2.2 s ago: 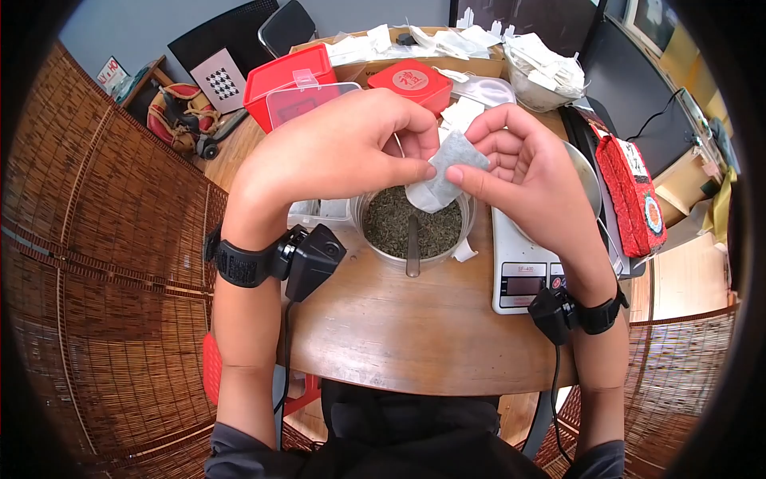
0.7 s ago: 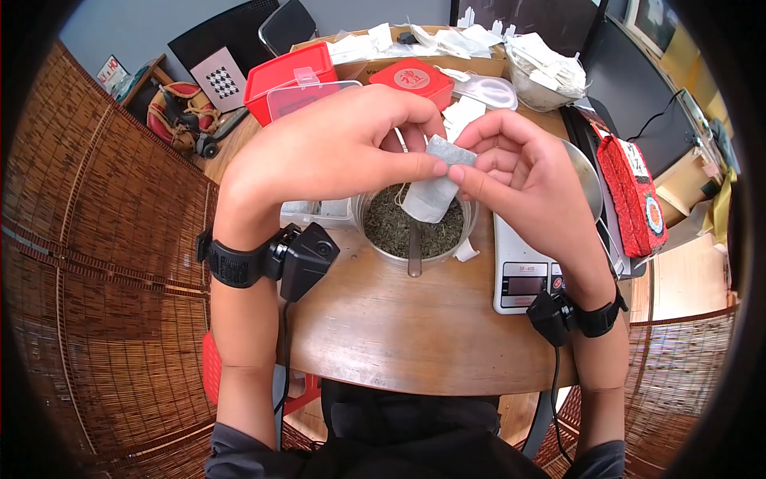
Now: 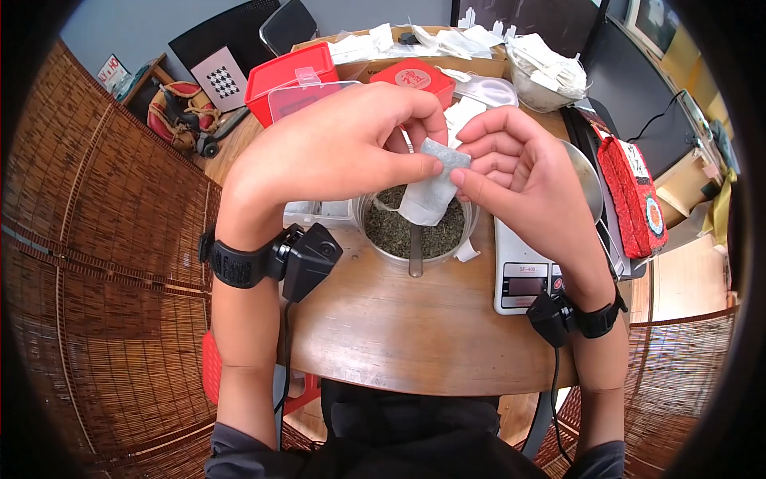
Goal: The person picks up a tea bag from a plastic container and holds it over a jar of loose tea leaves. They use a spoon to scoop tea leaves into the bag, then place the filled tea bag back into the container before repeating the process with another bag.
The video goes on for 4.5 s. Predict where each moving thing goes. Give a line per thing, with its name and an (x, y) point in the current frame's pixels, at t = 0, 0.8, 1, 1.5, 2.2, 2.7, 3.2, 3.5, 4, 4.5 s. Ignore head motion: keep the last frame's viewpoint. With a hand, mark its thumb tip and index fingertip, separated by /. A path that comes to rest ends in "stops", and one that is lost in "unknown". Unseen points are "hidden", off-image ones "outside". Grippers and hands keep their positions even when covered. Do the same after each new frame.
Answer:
white filled tea bag with string: (433, 182) (434, 182) (431, 182) (437, 173) (434, 169) (429, 182) (429, 187) (430, 186) (446, 166) (470, 132)
left hand: (430, 170)/(436, 143) (422, 169)/(427, 147) (423, 170)/(426, 148) (415, 159)/(424, 139) (401, 158)/(411, 145) (395, 163)/(412, 149) (398, 168)/(413, 152) (400, 172)/(419, 153) (383, 152)/(389, 138) (331, 156)/(322, 158)
right hand: (454, 174)/(465, 144) (458, 180)/(458, 143) (453, 179)/(453, 154) (458, 165)/(463, 149) (456, 192)/(450, 150) (462, 218)/(435, 154) (464, 221)/(434, 148) (450, 199)/(443, 157) (470, 156)/(471, 128) (505, 128)/(493, 109)

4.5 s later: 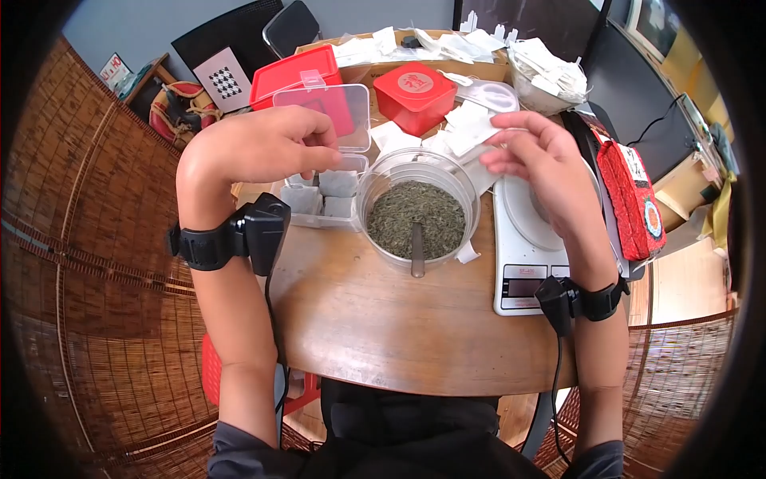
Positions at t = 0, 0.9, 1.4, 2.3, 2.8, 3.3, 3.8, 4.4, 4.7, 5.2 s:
white filled tea bag with string: hidden hidden (429, 129) (446, 178) (461, 197) (480, 193) (462, 200) (452, 182) (449, 202) (474, 192)
left hand: (336, 159)/(326, 160) (301, 207)/(298, 185) (431, 126)/(425, 115) (389, 182)/(383, 173) (366, 173)/(360, 178) (360, 175)/(333, 204) (369, 177)/(343, 208) (389, 175)/(384, 177) (465, 176)/(456, 164) (466, 194)/(456, 186)
right hand: (506, 132)/(495, 113) (520, 175)/(511, 140) (478, 188)/(474, 161) (468, 199)/(463, 165) (477, 208)/(472, 177) (495, 199)/(488, 167) (477, 201)/(473, 172) (468, 169)/(456, 147) (461, 196)/(457, 170) (478, 193)/(497, 164)

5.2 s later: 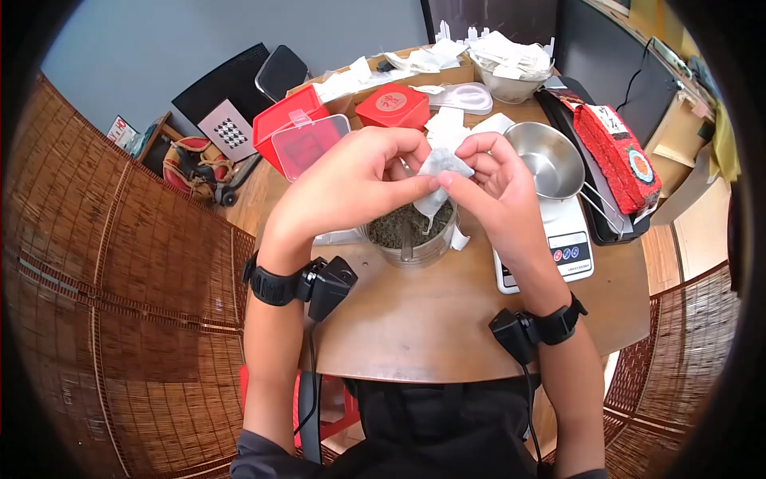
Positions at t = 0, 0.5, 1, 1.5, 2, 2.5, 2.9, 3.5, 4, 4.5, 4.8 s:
white filled tea bag with string: (440, 180) (424, 180) (422, 185) (415, 191) (413, 198) (410, 191) (408, 185) (415, 162) hidden hidden hidden
left hand: (434, 183)/(426, 179) (421, 171)/(421, 152) (427, 171)/(428, 158) (406, 171)/(408, 165) (406, 176)/(411, 170) (396, 180)/(405, 172) (393, 174)/(397, 170) (393, 143)/(396, 123) (297, 196)/(299, 183) (300, 217)/(307, 185) (300, 218)/(309, 191)
right hand: (441, 178)/(456, 151) (434, 184)/(450, 157) (429, 192)/(447, 169) (428, 194)/(442, 175) (425, 197)/(437, 184) (427, 211)/(424, 168) (432, 207)/(424, 166) (448, 182)/(437, 166) (480, 146)/(461, 132) (463, 158)/(456, 150) (455, 166)/(458, 154)

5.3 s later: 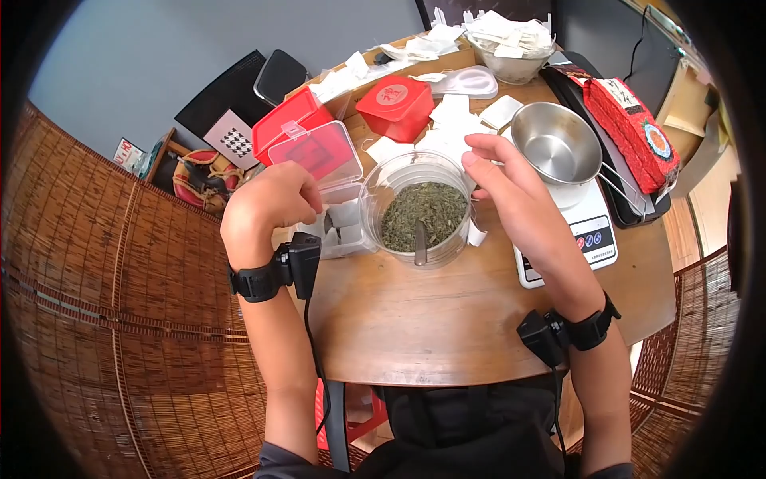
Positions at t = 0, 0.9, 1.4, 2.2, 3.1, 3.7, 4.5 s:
white filled tea bag with string: (314, 222) (356, 176) (429, 161) (433, 171) (429, 180) (415, 187) (408, 187)
left hand: (304, 218)/(311, 207) (338, 188)/(337, 167) (414, 175)/(402, 145) (419, 173)/(419, 152) (430, 191)/(427, 172) (412, 190)/(413, 174) (410, 185)/(407, 170)
right hand: (464, 154)/(465, 146) (465, 165)/(473, 131) (441, 191)/(437, 159) (450, 170)/(445, 151) (445, 181)/(449, 161) (443, 191)/(444, 165) (441, 213)/(431, 176)

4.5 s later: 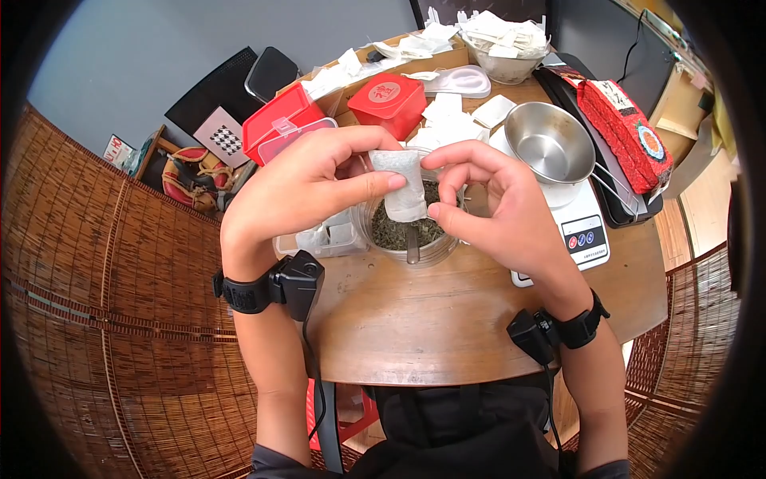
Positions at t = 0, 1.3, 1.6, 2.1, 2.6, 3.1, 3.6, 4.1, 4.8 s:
white filled tea bag with string: (401, 184) (404, 158) (433, 170) (428, 170) (423, 167) (419, 167) (420, 170) (419, 174) (423, 184)
left hand: (404, 183)/(399, 167) (401, 161)/(404, 143) (424, 187)/(427, 159) (418, 167)/(418, 151) (409, 158)/(414, 154) (410, 152)/(419, 148) (412, 158)/(411, 158) (412, 168)/(402, 172) (422, 174)/(410, 171)
right hand: (435, 211)/(424, 174) (447, 189)/(438, 158) (444, 179)/(441, 154) (447, 176)/(445, 155) (443, 203)/(433, 144) (445, 201)/(433, 143) (449, 194)/(441, 141) (451, 195)/(440, 139) (437, 198)/(440, 168)

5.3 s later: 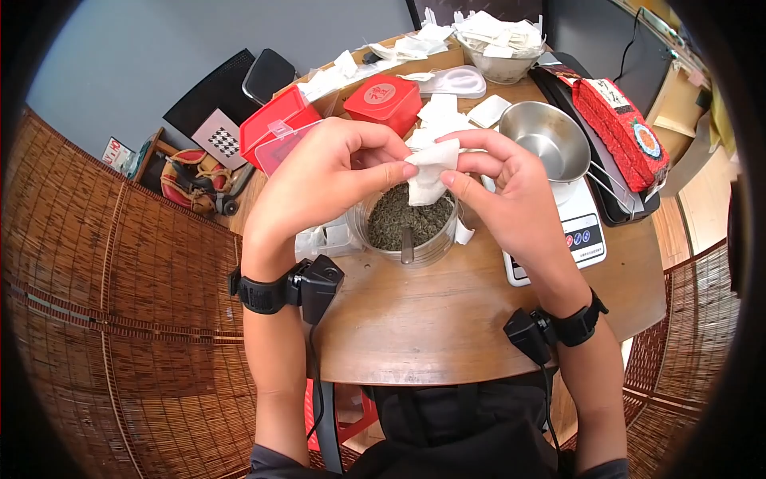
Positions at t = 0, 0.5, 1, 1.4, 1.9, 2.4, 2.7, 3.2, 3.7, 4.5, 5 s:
white filled tea bag with string: (431, 171) (422, 167) (413, 171) (427, 172) (438, 168) (442, 179) (437, 184) (434, 178) (450, 156) (459, 125) hidden
left hand: (413, 175)/(405, 170) (408, 174)/(394, 170) (407, 176)/(392, 172) (406, 173)/(397, 176) (416, 185)/(410, 176) (419, 184)/(407, 179) (418, 187)/(407, 180) (413, 177)/(404, 179) (372, 156)/(372, 158) (324, 227)/(332, 211) (326, 225)/(335, 195)
right hand: (444, 174)/(440, 144) (439, 200)/(438, 144) (437, 202)/(436, 138) (440, 189)/(436, 142) (438, 183)/(438, 162) (433, 185)/(432, 152) (434, 186)/(432, 159) (439, 188)/(433, 149) (453, 159)/(453, 133) (467, 142)/(455, 117) (467, 137)/(465, 149)

